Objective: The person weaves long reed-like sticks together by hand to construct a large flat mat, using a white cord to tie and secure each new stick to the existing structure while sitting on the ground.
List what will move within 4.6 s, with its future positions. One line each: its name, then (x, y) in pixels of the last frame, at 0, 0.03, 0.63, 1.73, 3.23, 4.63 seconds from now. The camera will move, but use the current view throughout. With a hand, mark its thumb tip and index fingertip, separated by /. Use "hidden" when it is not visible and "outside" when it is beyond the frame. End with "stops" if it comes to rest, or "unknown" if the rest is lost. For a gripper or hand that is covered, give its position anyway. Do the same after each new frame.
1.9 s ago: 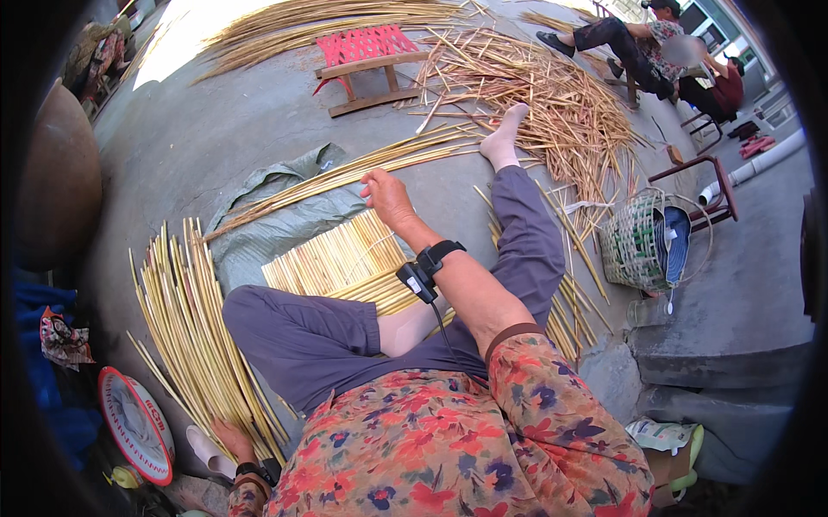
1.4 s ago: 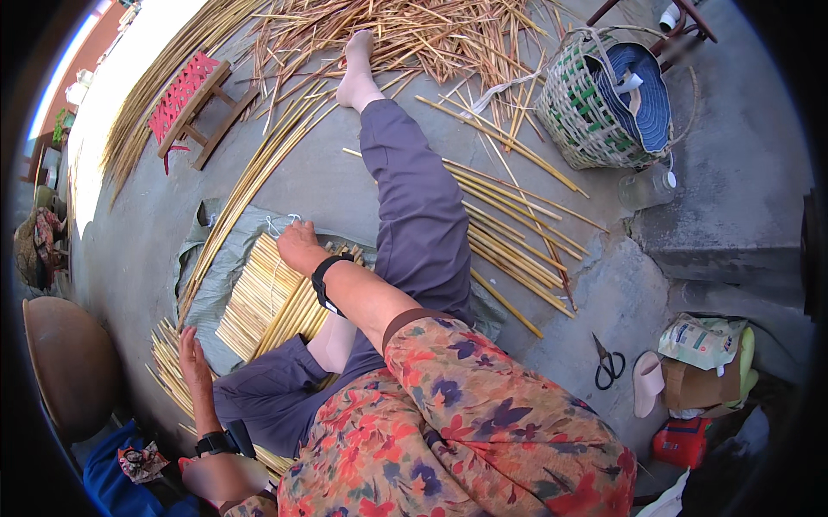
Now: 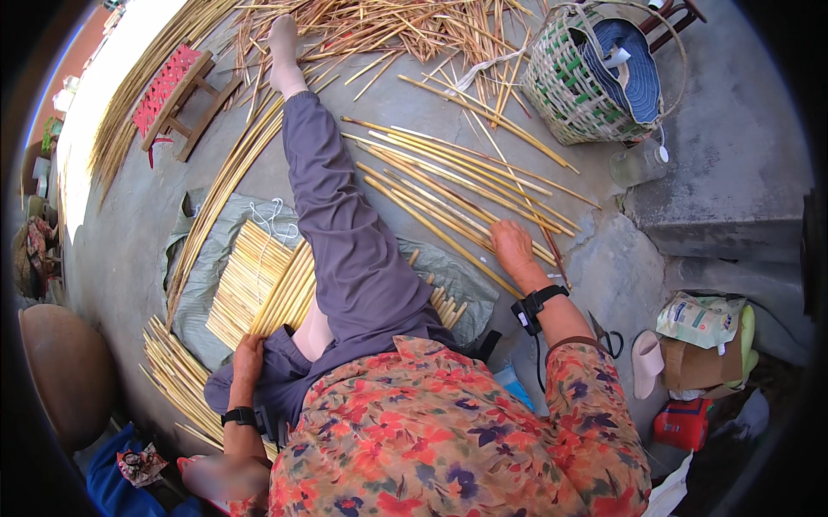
yellow reed stick with brown end: hidden hidden (458, 178) (476, 198) (459, 165) (187, 346)
pale yellow reed stick: hidden hidden hidden hidden (453, 152) (185, 334)
left hand: (260, 342)/(262, 339) (260, 342)/(262, 339) (258, 339)/(260, 334) (248, 339)/(251, 333) (247, 348)/(248, 341) (171, 370)/(177, 358)
right hand: (493, 237)/(494, 235) (494, 237)/(494, 235) (497, 219)/(498, 212) (510, 244)/(517, 241) (496, 175)/(495, 165) (222, 299)/(223, 292)

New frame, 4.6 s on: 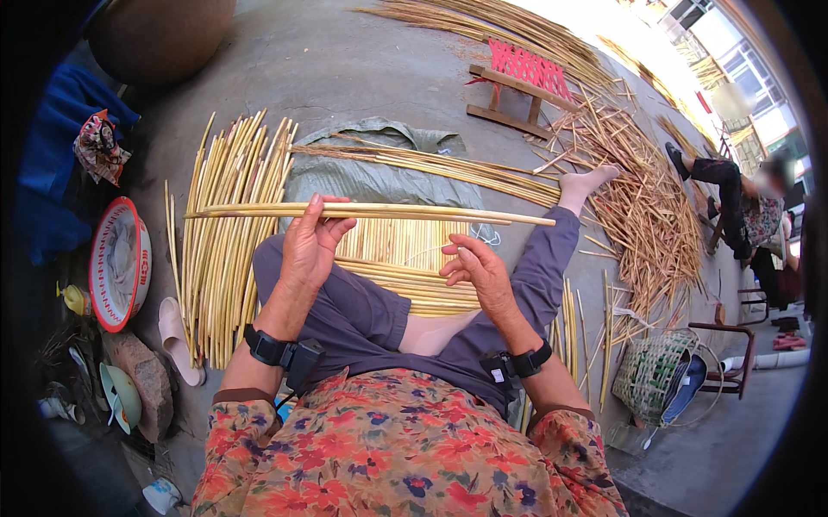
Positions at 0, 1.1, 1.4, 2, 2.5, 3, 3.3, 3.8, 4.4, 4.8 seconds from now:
yellow reed stick with brown end: (362, 213) (396, 232) (369, 228) (380, 222) (366, 209) (361, 220) (362, 218) (357, 217) (373, 223) (375, 225)
pale yellow reed stick: (378, 208) (398, 225) (373, 221) (381, 215) (369, 204) (367, 204) (572, 120) (406, 209) (394, 214) (388, 217)
left hand: (313, 195)/(332, 200) (312, 212)/(322, 209) (338, 214)/(353, 211) (367, 210)/(378, 209) (373, 201)/(384, 200) (381, 216)/(392, 205) (375, 210)/(385, 197) (348, 210)/(358, 197) (311, 214)/(320, 206) (313, 215)/(323, 205)
right hand: (461, 252)/(449, 241) (499, 226)/(483, 221) (512, 231)/(500, 228) (515, 237)/(506, 233) (466, 251)/(462, 246) (423, 209)/(421, 195) (557, 128)/(549, 115) (431, 205)/(420, 211) (464, 215)/(448, 210) (452, 217)/(441, 214)

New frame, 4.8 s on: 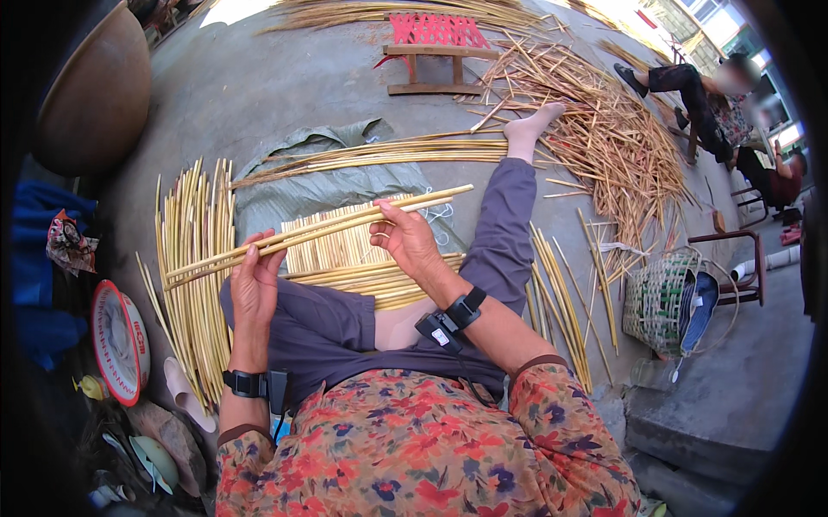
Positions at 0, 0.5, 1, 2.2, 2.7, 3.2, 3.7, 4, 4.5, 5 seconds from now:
yellow reed stick with brown end: (310, 237) (313, 240) (313, 241) (312, 243) (300, 241) (310, 235) (295, 235) (300, 250) (308, 250) (309, 251)
pale yellow reed stick: (321, 225) (313, 232) (313, 233) (313, 236) (482, 46) (335, 214) (315, 223) (313, 239) stops
left hand: (252, 246)/(260, 233) (266, 242)/(277, 232) (290, 236)/(301, 226) (296, 236)/(309, 228) (282, 236)/(292, 223) (295, 228)/(303, 211) (261, 236)/(269, 230) (254, 245)/(264, 236) (251, 246)/(261, 235) (259, 247)/(269, 238)
right hand: (383, 204)/(373, 205) (375, 212)/(368, 214) (408, 206)/(403, 211) (340, 247)/(335, 232) (433, 87)/(439, 81) (364, 199)/(358, 203) (347, 240)/(340, 217) (336, 240)/(334, 231) (328, 243)/(328, 238) (333, 245)/(332, 239)

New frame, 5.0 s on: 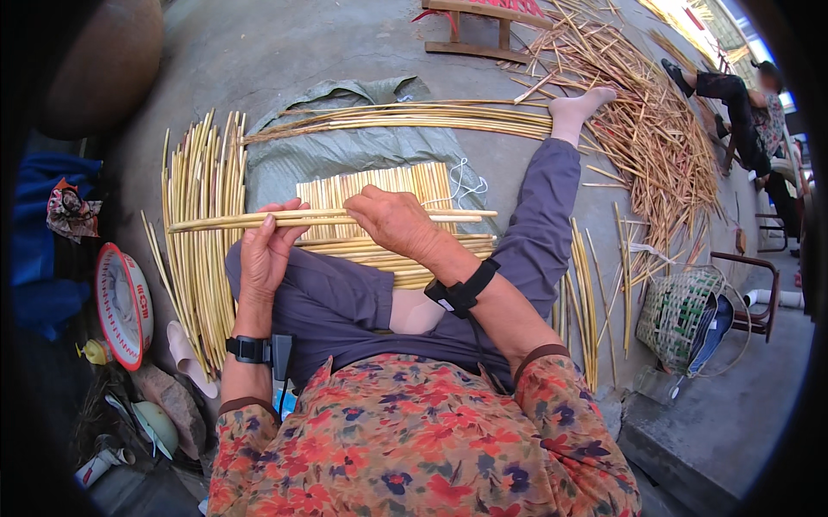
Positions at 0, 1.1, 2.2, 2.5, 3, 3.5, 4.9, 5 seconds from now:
yellow reed stick with brown end: (326, 221) (339, 207) (398, 223) (389, 215) (397, 231) (387, 233) stops
pale yellow reed stick: (334, 213) (340, 201) (399, 219) (391, 210) (400, 227) (395, 227) stops
left hand: (269, 215)/(282, 204) (304, 202)/(321, 197) (350, 259)/(338, 241) (289, 234)/(291, 228) (274, 222)/(277, 220) (373, 235)/(372, 229) (373, 231)/(376, 223) (372, 229)/(375, 220)
right hand: (353, 216)/(353, 209) (386, 211)/(377, 194) (426, 227)/(422, 214) (427, 224)/(423, 209) (424, 234)/(418, 221) (411, 237)/(404, 225) (402, 233)/(401, 223) (401, 232)/(401, 222)

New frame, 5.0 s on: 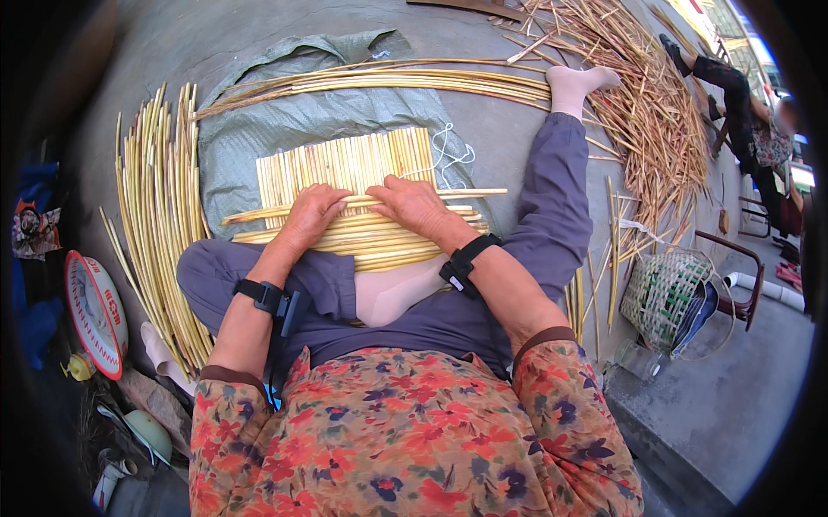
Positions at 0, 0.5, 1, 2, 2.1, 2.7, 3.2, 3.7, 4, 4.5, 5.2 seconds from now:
yellow reed stick with brown end: (358, 204) (351, 194) (339, 197) (337, 198) (337, 198) (333, 206) (339, 206) (355, 210) stops
pale yellow reed stick: (366, 198) (355, 189) (343, 190) (350, 192) (351, 192) (341, 199) (345, 199) (359, 204) stops
left hand: (343, 204)/(346, 194) (316, 188)/(330, 190) (300, 190)/(315, 183) (275, 197)/(285, 188) (275, 197)/(285, 188) (287, 202)/(299, 193) (295, 204)/(307, 198) (323, 233)/(328, 235) (325, 237)/(328, 224) (322, 239)/(320, 228) (345, 208)/(343, 203)
right hand: (376, 208)/(376, 195) (383, 200)/(380, 183) (393, 195)/(388, 186) (370, 194)/(370, 186) (369, 194)/(370, 187) (368, 212)/(359, 193) (372, 211)/(361, 193) (376, 213)/(364, 195) (374, 213)/(362, 195) (367, 216)/(357, 198) (373, 210)/(362, 194)

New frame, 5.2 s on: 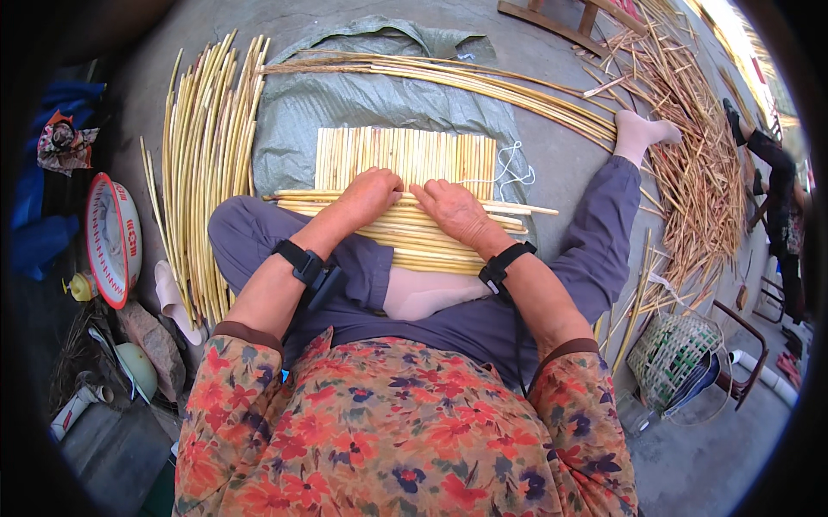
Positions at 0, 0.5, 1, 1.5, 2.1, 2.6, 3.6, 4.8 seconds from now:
yellow reed stick with brown end: (406, 202) (415, 195) (420, 132) (433, 98) (415, 125) (401, 175) (446, 211) (425, 188)
pale yellow reed stick: (414, 196) (425, 188) (429, 125) (437, 89) (414, 114) (398, 166) (450, 192) (426, 168)
white cord with needle: (512, 168) (512, 168) (512, 168) (505, 171) (417, 198) (409, 228) (433, 223) (466, 231)
left hand: (397, 197)/(395, 192) (413, 192)/(398, 205) (402, 136)/(388, 152) (400, 106)/(386, 125) (390, 137)/(397, 163) (366, 207)/(381, 230) (407, 249)/(421, 263) (377, 242)/(390, 253)
right hand: (425, 207)/(417, 188) (438, 199)/(423, 179) (513, 148)/(521, 133) (501, 200)/(500, 197) (433, 183)/(428, 173) (414, 206)/(411, 191) (414, 218)/(410, 201) (415, 278)/(405, 257)

